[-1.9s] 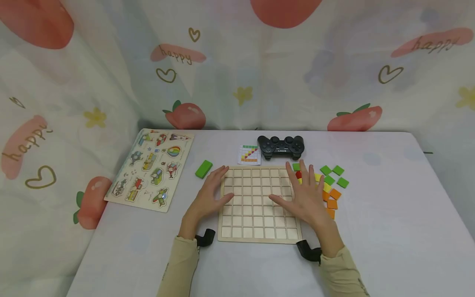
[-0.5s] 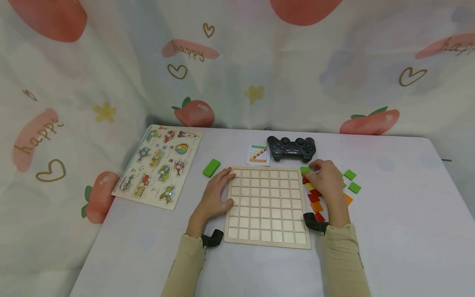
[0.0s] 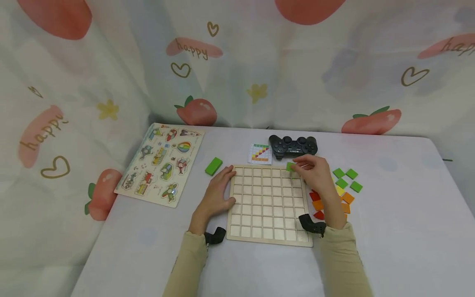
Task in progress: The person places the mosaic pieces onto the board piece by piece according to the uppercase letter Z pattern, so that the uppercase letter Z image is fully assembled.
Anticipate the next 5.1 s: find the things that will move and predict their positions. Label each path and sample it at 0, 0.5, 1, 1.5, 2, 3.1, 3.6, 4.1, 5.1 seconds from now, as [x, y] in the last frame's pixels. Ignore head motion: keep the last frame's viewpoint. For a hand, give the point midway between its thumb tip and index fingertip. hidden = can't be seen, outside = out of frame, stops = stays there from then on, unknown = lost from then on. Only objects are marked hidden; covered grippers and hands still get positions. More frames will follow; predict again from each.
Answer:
green square tile: [290, 167] [249, 170] stops
green square tile: [338, 172] [338, 172] [338, 172] [338, 172] [337, 174] [257, 172] stops
green square tile: [351, 173] [351, 173] [351, 173] [351, 173] [351, 173] [351, 173] [351, 173] [352, 174] [267, 172]
right hand: [300, 164] [259, 167] [262, 167] [351, 169] [344, 173] [264, 172] [319, 159] [359, 173] [274, 171]

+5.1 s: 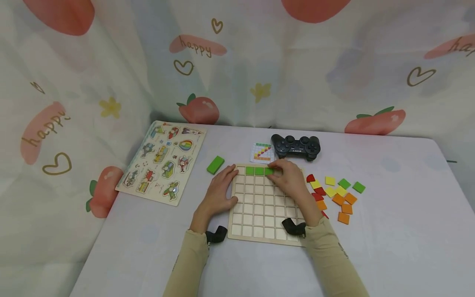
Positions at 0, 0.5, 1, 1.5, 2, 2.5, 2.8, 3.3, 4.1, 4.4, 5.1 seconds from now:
green square tile: [344, 183] [344, 183] [345, 180] [342, 176] [286, 174] [279, 172] stops
green square tile: [358, 187] [358, 187] [358, 187] [358, 187] [358, 187] [358, 187] [358, 187] [358, 187] [356, 181] [316, 169] [288, 173]
right hand: [276, 171] [306, 163] [350, 176] [346, 174] [292, 172] [285, 171] [291, 169] [364, 176] [363, 181] [324, 170] [307, 169]

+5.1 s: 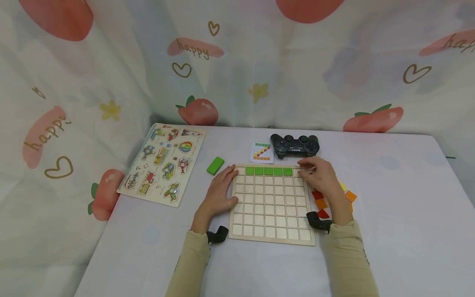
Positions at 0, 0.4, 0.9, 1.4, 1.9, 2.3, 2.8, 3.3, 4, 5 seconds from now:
yellow square tile: [329, 178] [329, 178] [326, 173] [278, 180] stops
yellow square tile: [342, 186] [342, 186] [342, 186] [342, 186] [340, 186] [338, 186] [331, 177] [269, 188] stops
yellow square tile: [330, 189] [330, 189] [330, 189] [330, 189] [330, 189] [330, 189] [330, 189] [330, 189] hidden [319, 180]
right hand: [306, 168] [333, 177] [328, 172] [285, 178] [319, 172] [343, 183] [336, 176] [278, 186] [308, 176] [325, 182]

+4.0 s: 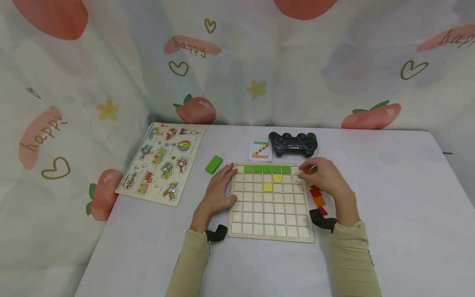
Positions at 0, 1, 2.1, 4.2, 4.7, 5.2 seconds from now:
yellow square tile: hidden [318, 177] [266, 193] [258, 196] stops
yellow square tile: [313, 180] [313, 180] [313, 180] hidden [249, 202] [247, 206]
right hand: [306, 174] [323, 179] [273, 191] unknown

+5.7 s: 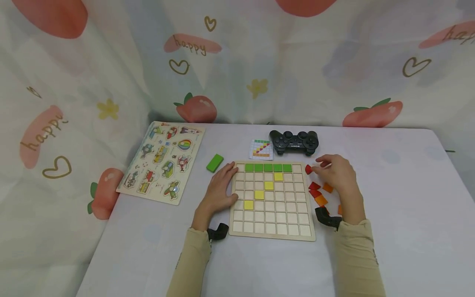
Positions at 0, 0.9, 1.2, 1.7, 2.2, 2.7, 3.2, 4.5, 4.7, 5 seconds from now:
red quarter-circle tile: [309, 169] [293, 171] [289, 177] stops
red quarter-circle tile: [314, 186] hidden hidden hidden hidden [313, 185] [311, 172] [278, 185] stops
right hand: [319, 165] [301, 169] [296, 175] [297, 172] [303, 171] [320, 180] [319, 175] [296, 180] unknown

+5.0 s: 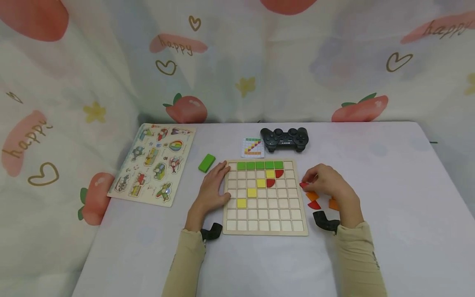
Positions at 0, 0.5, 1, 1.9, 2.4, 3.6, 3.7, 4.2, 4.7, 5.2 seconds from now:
red quarter-circle tile: [304, 185] [292, 179] [262, 193] [261, 192] [261, 192] [261, 192] [261, 192] [261, 192] hidden hidden
red quarter-circle tile: [314, 205] [314, 205] [314, 205] [314, 206] [311, 178] [292, 178] [292, 178] [289, 175] [256, 195] [250, 202]
orange square tile: [312, 196] [312, 196] [312, 196] [312, 196] [305, 170] hidden hidden hidden [305, 170] [305, 170]
right hand: [310, 185] [298, 179] [272, 191] [321, 194] [321, 177] [303, 176] [303, 177] [294, 177] [266, 194] [259, 201]

